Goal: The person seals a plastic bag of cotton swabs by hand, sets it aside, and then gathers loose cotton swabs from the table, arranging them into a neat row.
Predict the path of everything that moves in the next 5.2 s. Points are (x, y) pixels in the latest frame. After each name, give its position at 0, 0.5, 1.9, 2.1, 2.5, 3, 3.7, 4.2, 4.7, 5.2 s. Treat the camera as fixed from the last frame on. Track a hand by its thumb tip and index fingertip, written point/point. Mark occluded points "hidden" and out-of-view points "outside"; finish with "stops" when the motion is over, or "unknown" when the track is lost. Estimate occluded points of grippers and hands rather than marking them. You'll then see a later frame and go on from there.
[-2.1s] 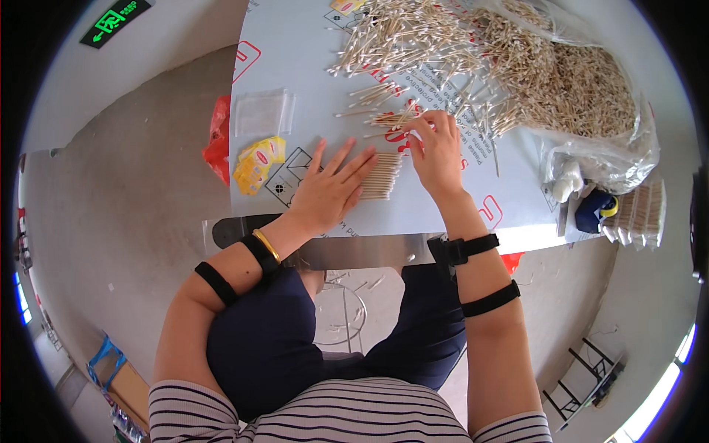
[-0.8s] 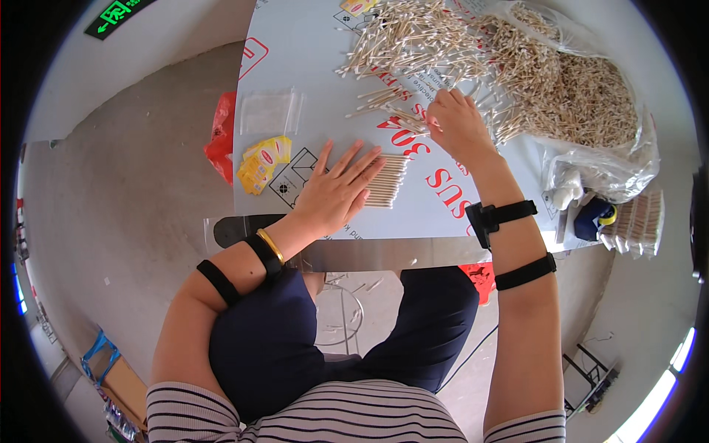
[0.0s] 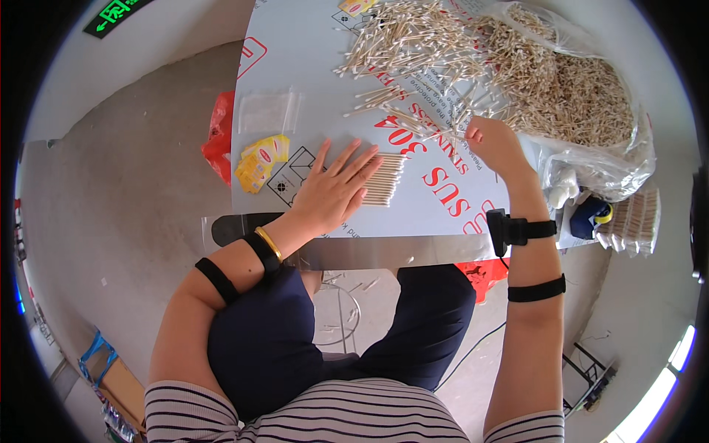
right hand: (472, 143)/(471, 138) (436, 139)/(433, 134) (389, 146)/(393, 141) (391, 139)/(394, 136) (401, 141)/(401, 142) (400, 134)/(400, 133) (389, 176)/(408, 143) (385, 175)/(389, 145) (391, 154)/(392, 147) (387, 149)/(389, 144)

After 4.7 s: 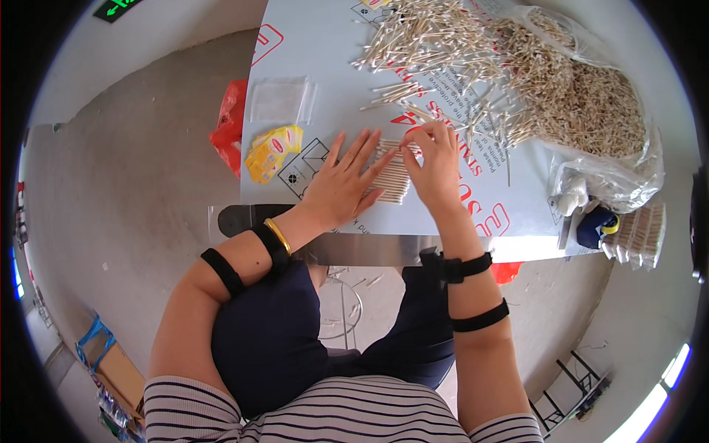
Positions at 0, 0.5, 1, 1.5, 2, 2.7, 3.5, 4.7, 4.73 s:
wooden cotton swab: hidden hidden hidden (433, 161) (427, 183) (436, 217) (487, 395) hidden hidden
left hand: (382, 190)/(394, 150) (383, 191)/(392, 150) (384, 193)/(390, 149) (384, 195)/(395, 152) (386, 195)/(396, 151) (385, 195)/(395, 150) (457, 426)/(462, 404) (408, 332)/(413, 311) (405, 309)/(409, 289)
right hand: (406, 152)/(407, 144) (402, 146)/(404, 142) (409, 139)/(409, 138) (435, 168)/(438, 165) (430, 181)/(432, 176) (441, 214)/(439, 212) (483, 395)/(486, 386) (527, 317)/(528, 310) (523, 309)/(524, 303)

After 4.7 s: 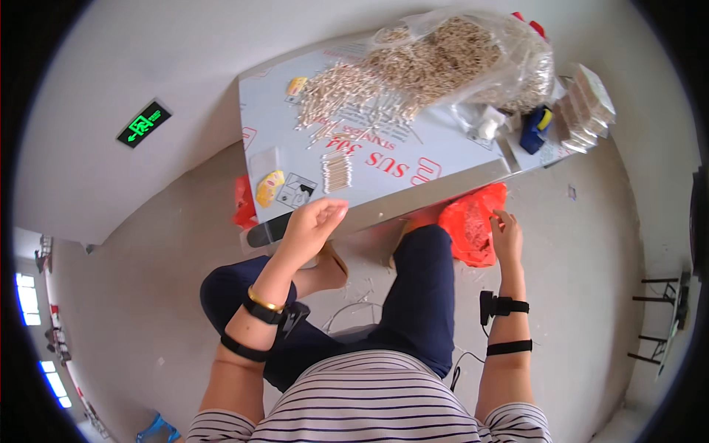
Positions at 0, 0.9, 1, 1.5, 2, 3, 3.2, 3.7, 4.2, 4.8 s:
left hand: (343, 211)/(348, 207) (341, 170)/(340, 168) (340, 170)/(339, 167) (339, 170)/(337, 170) (336, 168)/(336, 167) (333, 164)/(333, 162) (334, 165)/(333, 162) (328, 158)/(329, 153) (330, 140)/(332, 134) (353, 163)/(343, 142)
right hand: (492, 216)/(492, 213) (374, 177)/(376, 158) (374, 177)/(376, 158) unknown

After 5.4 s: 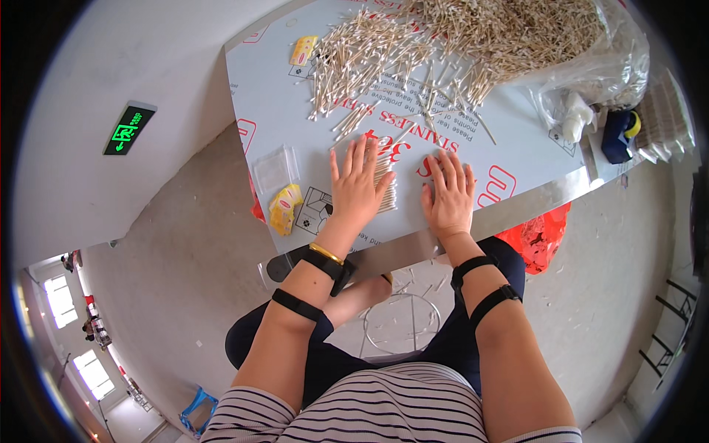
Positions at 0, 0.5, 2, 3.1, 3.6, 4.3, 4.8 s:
wooden cotton swab: hidden hidden (354, 151) (384, 153) (501, 197) hidden hidden
left hand: (391, 173)/(374, 140) (387, 181)/(372, 147) (334, 157)/(334, 155) (377, 164)/(380, 158) (503, 206)/(502, 187) (386, 147)/(380, 144) (373, 130)/(371, 128)

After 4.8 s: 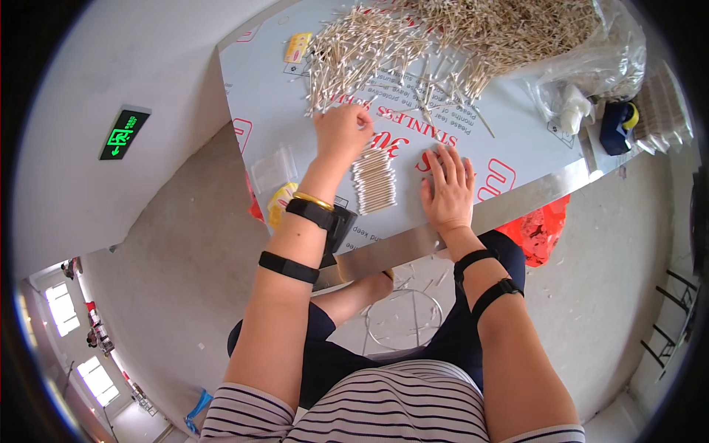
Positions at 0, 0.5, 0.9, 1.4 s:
left hand: (369, 125)/(367, 124) (350, 141)/(353, 141) (332, 156)/(332, 144) (359, 183)/(333, 156)

